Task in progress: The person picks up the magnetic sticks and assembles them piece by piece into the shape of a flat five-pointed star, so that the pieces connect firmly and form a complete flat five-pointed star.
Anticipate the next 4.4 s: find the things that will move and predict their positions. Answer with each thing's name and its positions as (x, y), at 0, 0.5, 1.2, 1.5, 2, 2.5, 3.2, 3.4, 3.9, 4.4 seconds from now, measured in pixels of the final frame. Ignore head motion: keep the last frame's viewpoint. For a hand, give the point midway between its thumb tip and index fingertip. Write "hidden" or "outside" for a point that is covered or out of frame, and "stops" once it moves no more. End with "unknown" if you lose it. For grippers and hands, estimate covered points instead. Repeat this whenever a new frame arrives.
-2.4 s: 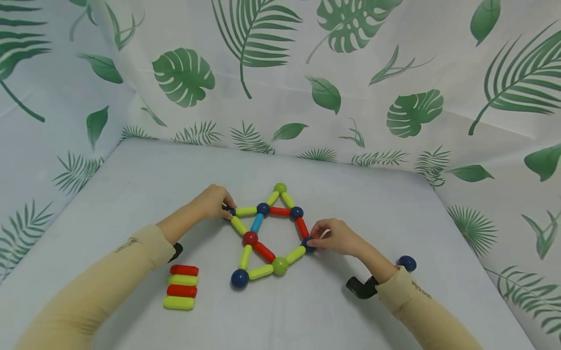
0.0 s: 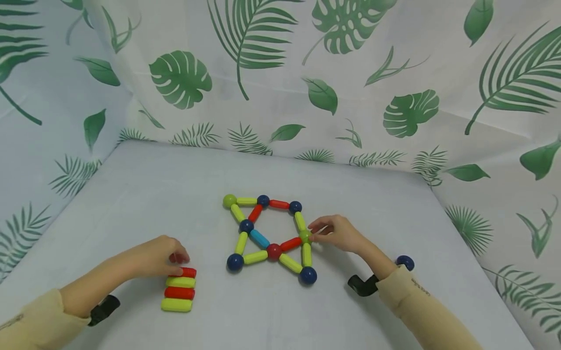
red magnetic stick: (182, 272) (199, 241) (274, 187) (273, 189) (272, 192) (272, 192) (262, 193) (253, 195) (233, 210) (232, 218)
left hand: (198, 268) (204, 243) (278, 190) (277, 192) (276, 193) (246, 195) (233, 210) (229, 222) (232, 258) (240, 272)
right hand: (318, 234) (317, 235) (316, 236) (316, 235) (316, 236) (317, 249) (324, 265) (329, 255) (330, 225) (331, 218)

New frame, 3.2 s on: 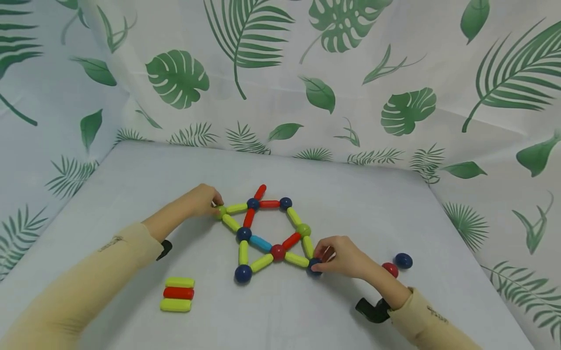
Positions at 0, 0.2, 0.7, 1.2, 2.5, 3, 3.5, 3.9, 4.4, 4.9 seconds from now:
red magnetic stick: (260, 193) (251, 195) (231, 210) (231, 218) stops
yellow-green magnetic stick: (180, 282) (180, 282) (180, 282) (180, 282) (183, 273) (223, 209) (241, 205) stops
left hand: (231, 210) (228, 221) (231, 258) (239, 271) (190, 273) (226, 210) (245, 204) (246, 203) (251, 244) (241, 265)
right hand: (323, 263) (327, 254) (329, 224) (330, 217) (330, 218) (330, 218) (330, 218) (330, 218) (331, 218) (333, 223)

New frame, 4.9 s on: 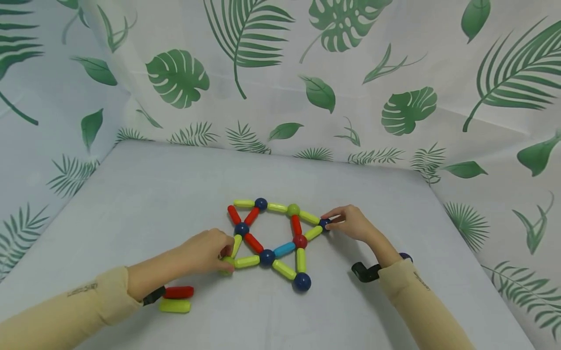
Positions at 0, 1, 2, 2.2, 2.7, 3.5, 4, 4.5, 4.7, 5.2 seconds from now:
red magnetic stick: (234, 215) (265, 195) stops
yellow-green magnetic stick: (245, 203) (280, 195) stops
red magnetic ball: hidden (387, 271) (387, 271) (387, 270) (383, 267) (306, 192) (279, 180) (278, 185) stops
left hand: (241, 265) (236, 211) (238, 204) stops
right hand: (333, 223) (324, 274) (386, 260) (398, 265) (391, 267) (316, 193) (290, 180) (288, 184) (289, 185) (308, 216)

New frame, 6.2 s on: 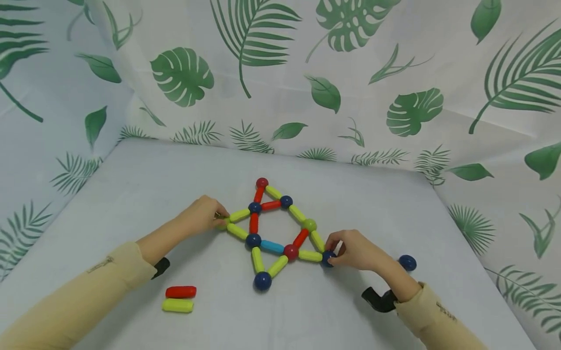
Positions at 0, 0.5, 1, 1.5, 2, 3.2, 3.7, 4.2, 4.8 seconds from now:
red magnetic stick: (259, 194) (242, 204) (239, 214) stops
yellow-green magnetic stick: (273, 193) (253, 195) (248, 201) stops
red magnetic ball: (262, 184) (238, 192) (230, 202) stops
red magnetic stick: (181, 292) (181, 292) (181, 292) (182, 292) (183, 290) (274, 189) stops
left hand: (238, 221) (240, 249) (247, 264) (190, 288) (193, 289) (279, 192) (279, 193) (257, 196) (244, 202)
right hand: (336, 256) (339, 224) (337, 215) (336, 214) (337, 214) (337, 214) (337, 214) (331, 240) (322, 270)

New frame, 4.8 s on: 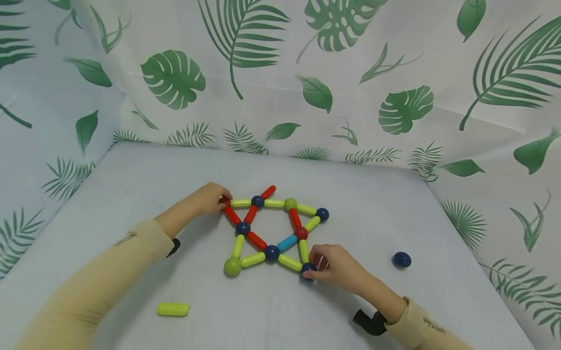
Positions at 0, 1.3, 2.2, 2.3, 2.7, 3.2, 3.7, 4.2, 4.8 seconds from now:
red magnetic stick: (232, 216) (249, 266) stops
yellow-green magnetic stick: (241, 203) (236, 251) stops
red magnetic ball: (224, 202) (228, 272) stops
red magnetic stick: (268, 193) (234, 218) stops
yellow-green magnetic stick: (173, 309) (173, 309) (173, 309) (173, 309) (208, 235) (240, 201) stops
left hand: (238, 203) (238, 275) (186, 312) (185, 309) (219, 239) (248, 203) (248, 205) (256, 224) (243, 270)
right hand: (316, 269) (330, 220) stops

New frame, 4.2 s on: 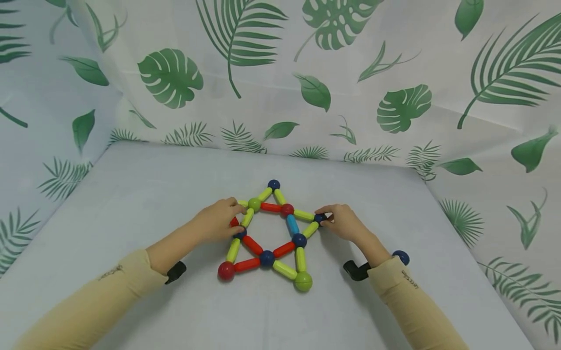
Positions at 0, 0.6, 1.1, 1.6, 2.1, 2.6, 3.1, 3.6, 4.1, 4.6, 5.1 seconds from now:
red magnetic stick: (247, 264) (247, 264) (241, 261) (231, 240) (232, 221) stops
yellow-green magnetic stick: (233, 251) (233, 251) (232, 244) (232, 224) (240, 208) stops
red magnetic ball: (226, 271) (226, 269) (220, 261) (215, 230) (223, 207) stops
red magnetic stick: (235, 222) (235, 222) (236, 213) (252, 201) (267, 196) stops
yellow-green magnetic stick: (242, 204) (242, 204) (245, 201) (265, 194) (282, 195) stops
dark blue magnetic ball: (401, 258) (401, 258) (401, 258) (401, 258) (401, 258) (401, 258) (401, 258) (397, 259) (354, 219) (300, 183) (278, 180)
left hand: (254, 223) (241, 270) (235, 263) (229, 232) (234, 208) (236, 204) stops
right hand: (328, 219) (328, 218) (332, 229) (333, 256) (321, 278) (337, 267) (407, 250) (406, 255) (362, 217) (309, 182) (286, 180)

